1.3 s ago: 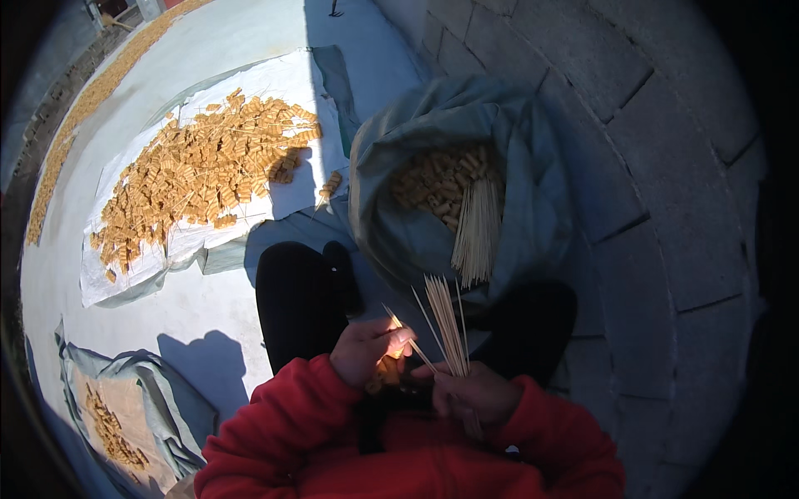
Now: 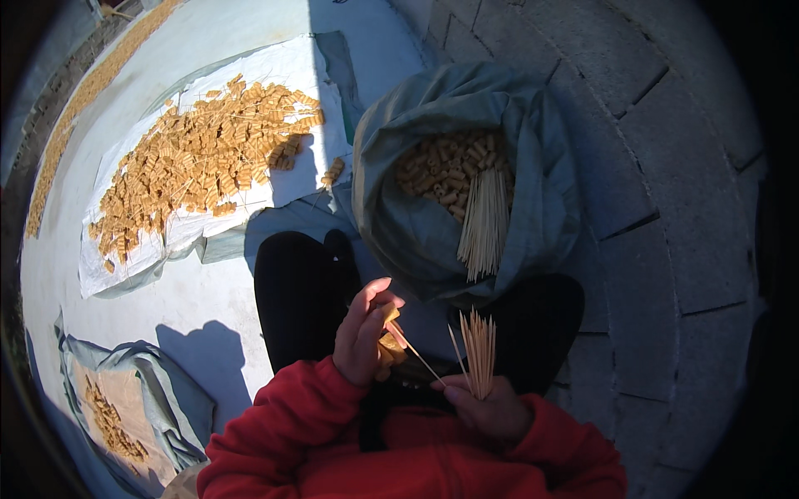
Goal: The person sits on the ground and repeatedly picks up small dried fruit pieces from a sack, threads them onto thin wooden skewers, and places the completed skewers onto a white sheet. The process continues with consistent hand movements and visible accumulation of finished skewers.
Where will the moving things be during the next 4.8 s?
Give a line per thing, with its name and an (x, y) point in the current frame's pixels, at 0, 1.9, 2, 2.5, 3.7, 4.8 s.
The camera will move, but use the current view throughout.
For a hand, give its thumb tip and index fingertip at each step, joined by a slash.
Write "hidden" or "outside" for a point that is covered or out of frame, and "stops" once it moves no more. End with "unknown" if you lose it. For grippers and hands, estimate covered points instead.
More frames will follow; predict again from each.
bundle of wooden skewers: (479, 362) (494, 378) (489, 380) (493, 378) (487, 385) (461, 385)
wooden skewer for fruit pieces: (419, 356) (429, 354) (432, 357) (419, 364) (438, 355) (421, 360)
handful of dried fruit pieces: (390, 344) (373, 360) (382, 366) (373, 358) (382, 374) (386, 379)
left hand: (380, 313)/(389, 284) (386, 316)/(405, 329) (400, 325)/(413, 338) (383, 302)/(401, 318) (419, 338)/(426, 349) (401, 317)/(410, 314)
right hand: (450, 393)/(435, 388) (461, 389)/(448, 383) (458, 392)/(447, 384) (461, 400)/(455, 399) (464, 393)/(458, 388) (454, 401)/(448, 397)

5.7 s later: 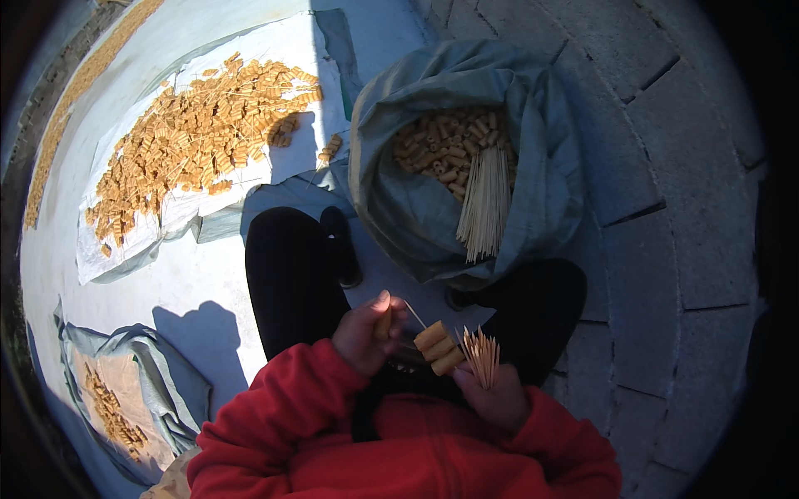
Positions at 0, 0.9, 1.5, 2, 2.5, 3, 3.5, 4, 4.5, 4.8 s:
bundle of wooden skewers: (483, 362) (477, 374) (507, 319) (545, 203) (528, 210) (516, 234) (517, 241) (511, 211) (494, 225) (515, 234)
wooden skewer for fruit pieces: (431, 334) (432, 343) (455, 311) (500, 181) (485, 194) (465, 211) (470, 213) (153, 66) hidden hidden
wooden skewer for fruit pieces: hidden hidden hidden hidden hidden hidden hidden hidden (451, 216) (476, 201)
handful of dried fruit pieces: (383, 327) (409, 312) hidden hidden hidden hidden hidden hidden hidden hidden
dried fruit piece: hidden hidden hidden hidden (446, 161) (440, 155) (456, 185) hidden hidden hidden
left hand: (375, 288)/(398, 303) (399, 303)/(406, 314) (442, 290)/(441, 301) (424, 171)/(429, 162) (437, 158)/(438, 163) (426, 152)/(437, 157) (443, 180)/(445, 184) (170, 135)/(186, 132) (452, 206)/(456, 217) (437, 155)/(427, 153)
right hand: (458, 375)/(450, 370) (457, 385)/(454, 382) (476, 343)/(475, 355) (512, 209)/(500, 221) (499, 227)/(490, 239) (489, 251)/(482, 256) (492, 253)/(481, 255) (487, 234)/(472, 242) (464, 256)/(445, 264) (485, 247)/(466, 251)

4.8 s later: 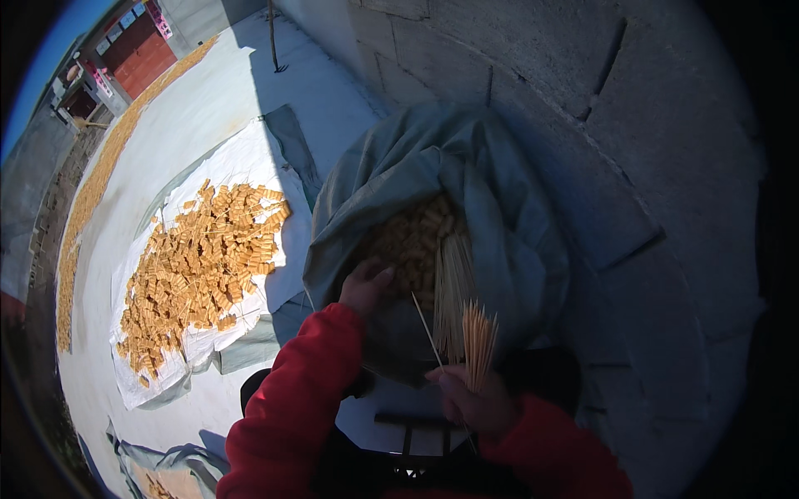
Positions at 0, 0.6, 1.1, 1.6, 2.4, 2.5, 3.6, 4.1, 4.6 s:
bundle of wooden skewers: (478, 351) (511, 360) (486, 340) (515, 318) (474, 283) (479, 290) (488, 335) (459, 349) (453, 352)
wooden skewer for fruit pieces: (427, 331) (436, 347) (428, 332) (462, 304) (423, 280) (428, 282) (406, 329) (397, 337) (391, 336)
handful of dried fruit pieces: hidden hidden hidden (402, 291) (394, 345) (392, 343) (353, 328) (357, 332) (363, 336)
left hand: (391, 270)/(386, 264) (407, 265)/(388, 239) (390, 271)/(386, 255) (421, 272)/(425, 255) (413, 328)/(420, 323) (404, 318)/(413, 318) (356, 296)/(367, 299) (349, 294)/(362, 295) (340, 291)/(370, 293)
right hand: (443, 380)/(428, 383) (452, 389)/(444, 399) (443, 370)/(436, 375) (467, 346)/(457, 345) (428, 318)/(419, 314) (435, 323)/(425, 319) (441, 369)/(433, 372) (433, 375)/(424, 369) (430, 376)/(417, 369)

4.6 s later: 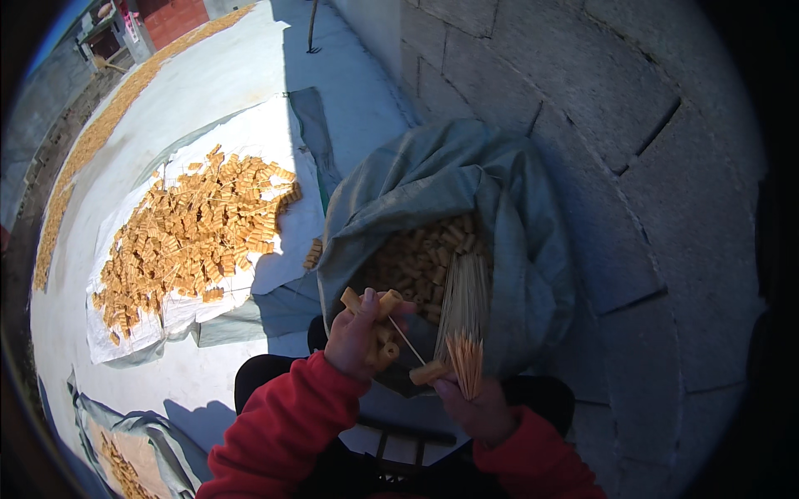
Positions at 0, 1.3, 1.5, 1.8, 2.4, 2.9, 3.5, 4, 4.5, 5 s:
bundle of wooden skewers: (467, 367) (468, 378) (459, 379) (503, 352) (485, 366) (485, 356) (473, 362) (496, 352) (489, 361) (485, 355)
wooden skewer for fruit pieces: (408, 343) (410, 352) (413, 347) (433, 337) (420, 346) (428, 351) (416, 362) (427, 350) stops
handful of dried fruit pieces: (380, 338) (378, 354) (393, 364) (382, 350) (369, 350) (393, 380) (385, 343) (388, 352) (375, 365) (375, 373)
left hand: (364, 289)/(392, 296) (403, 338)/(404, 336) (403, 365)/(419, 339) (386, 302)/(409, 308) (387, 322)/(397, 319) (420, 347)/(420, 352) (382, 310)/(393, 304) (388, 310)/(396, 300) (399, 329)/(401, 333) (404, 334)/(407, 342)
right hand: (442, 387)/(428, 379) (443, 393)/(436, 387) (441, 391)/(436, 384) (452, 379)/(443, 377) (448, 389)/(437, 379) (448, 382)/(437, 381) (444, 392)/(433, 392) stops

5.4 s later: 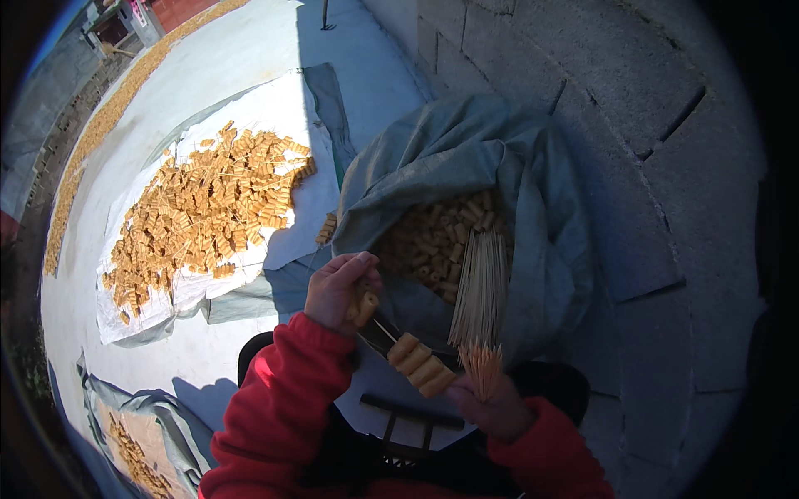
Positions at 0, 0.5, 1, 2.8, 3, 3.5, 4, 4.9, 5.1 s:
bundle of wooden skewers: (482, 371) (473, 370) (491, 351) (469, 357) (448, 353) (502, 348) (499, 357) (495, 356) (509, 341)
wooden skewer for fruit pieces: (415, 361) (416, 361) (440, 330) hidden hidden hidden hidden hidden hidden
wooden skewer for fruit pieces: hidden hidden hidden (417, 341) (420, 344) (442, 329) (418, 351) (443, 335) (451, 328)
handful of dried fruit pieces: (362, 307) (377, 325) hidden (374, 307) (389, 303) (420, 292) (374, 319) (427, 301) (415, 308)
left hand: (363, 255)/(371, 260) (394, 276)/(400, 287) (412, 295)/(418, 304) (384, 267)/(399, 267) (404, 279)/(409, 278) (412, 286)/(420, 288) (373, 252)/(409, 284) (422, 305)/(424, 307) (446, 328)/(446, 335)
right hand: (453, 393)/(446, 395) (451, 394)/(439, 384) (461, 371)/(453, 362) (450, 383)/(438, 373) (447, 382)/(438, 369) (462, 372)/(450, 363) (453, 391)/(442, 386) (462, 376)/(451, 372) (466, 369)/(453, 369)

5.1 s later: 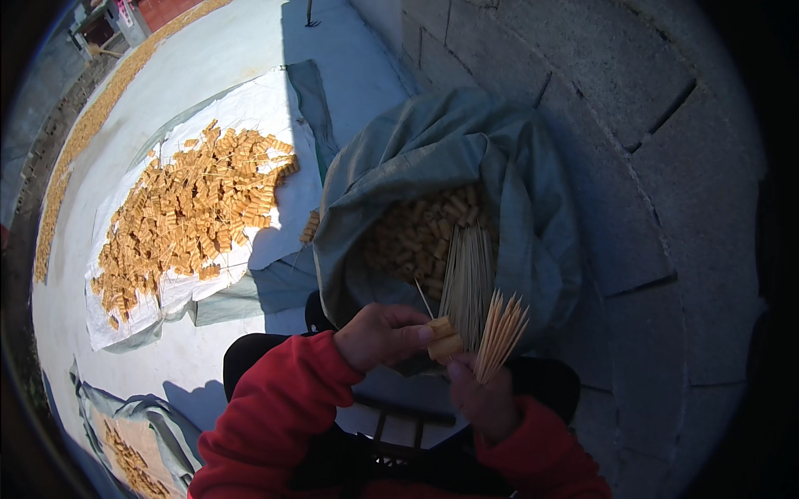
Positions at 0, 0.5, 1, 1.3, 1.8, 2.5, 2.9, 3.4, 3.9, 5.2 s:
bundle of wooden skewers: (497, 339) (467, 363) (479, 366) (483, 355) (522, 332) (532, 337) (522, 328) (502, 337) (470, 419) (452, 477)
wooden skewer for fruit pieces: (437, 327) (403, 355) (419, 339) (428, 336) (461, 317) (469, 312) (459, 309) (446, 317) (417, 399) (411, 439)
handful of dried fruit pieces: (399, 307) (367, 329) (395, 296) (422, 323) hidden hidden hidden hidden hidden hidden
handful of dried fruit pieces: hidden hidden hidden hidden hidden hidden (370, 256) (384, 263) (355, 351) (345, 402)
left hand: (432, 327)/(432, 333) (376, 268)/(401, 284) (391, 297)/(396, 306) (418, 327)/(419, 332) (425, 270)/(428, 271) (404, 261)/(401, 248) (362, 234)/(369, 232) (403, 248)/(412, 227) (383, 371)/(396, 357) (376, 407)/(388, 378)
right hand: (454, 369)/(440, 368) (437, 395)/(425, 389) (445, 388)/(435, 377) (447, 376)/(440, 380) (473, 354)/(466, 371) (479, 352)/(469, 365) (469, 349)/(459, 362) (465, 359)/(461, 369) (446, 434)/(437, 429) (437, 478)/(439, 473)

